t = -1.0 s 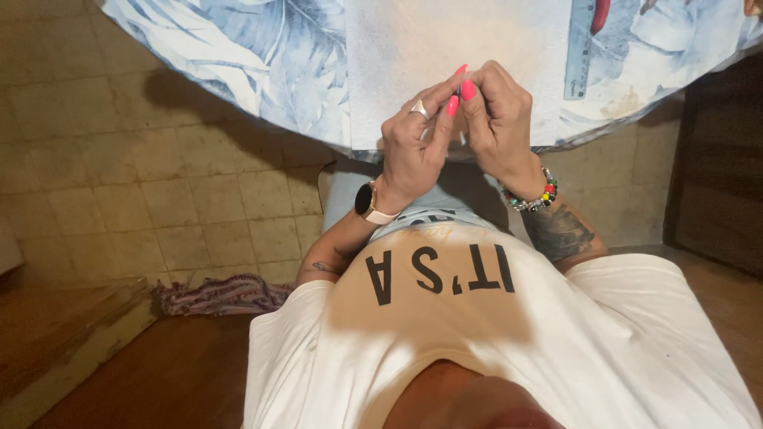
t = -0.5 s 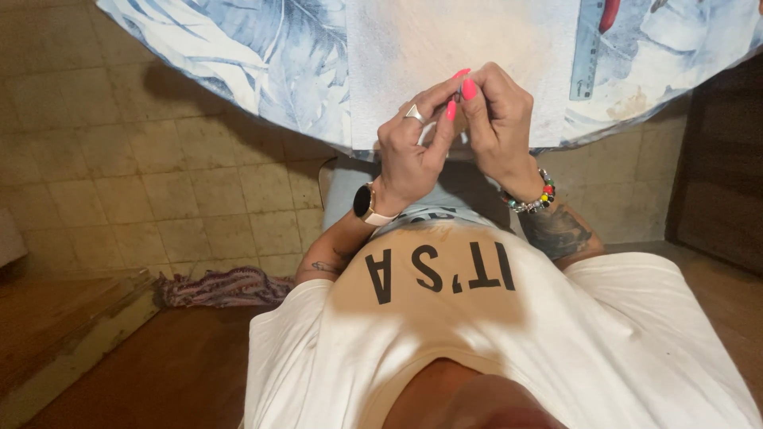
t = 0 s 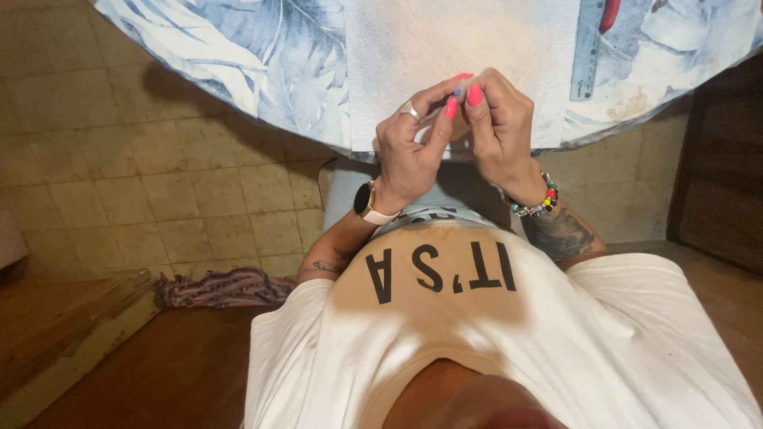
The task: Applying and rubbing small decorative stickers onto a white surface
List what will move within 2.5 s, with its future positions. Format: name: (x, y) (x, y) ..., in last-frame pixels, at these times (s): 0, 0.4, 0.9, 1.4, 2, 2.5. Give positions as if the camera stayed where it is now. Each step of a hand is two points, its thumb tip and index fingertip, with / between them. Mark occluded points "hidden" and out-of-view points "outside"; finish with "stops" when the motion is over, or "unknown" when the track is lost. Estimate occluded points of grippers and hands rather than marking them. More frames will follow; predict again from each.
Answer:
small blue decorative sticker: (458, 92) (457, 97) (451, 104) (447, 110) (433, 121) (431, 124)
left hand: (450, 108)/(454, 83) (448, 113)/(451, 89) (442, 115)/(445, 98) (438, 121)/(443, 104) (428, 126)/(428, 111) (415, 130)/(413, 110)
right hand: (473, 89)/(455, 104) (465, 90)/(459, 104) (456, 97)/(454, 115) (450, 105)/(452, 124) (438, 113)/(442, 133) (433, 112)/(441, 132)

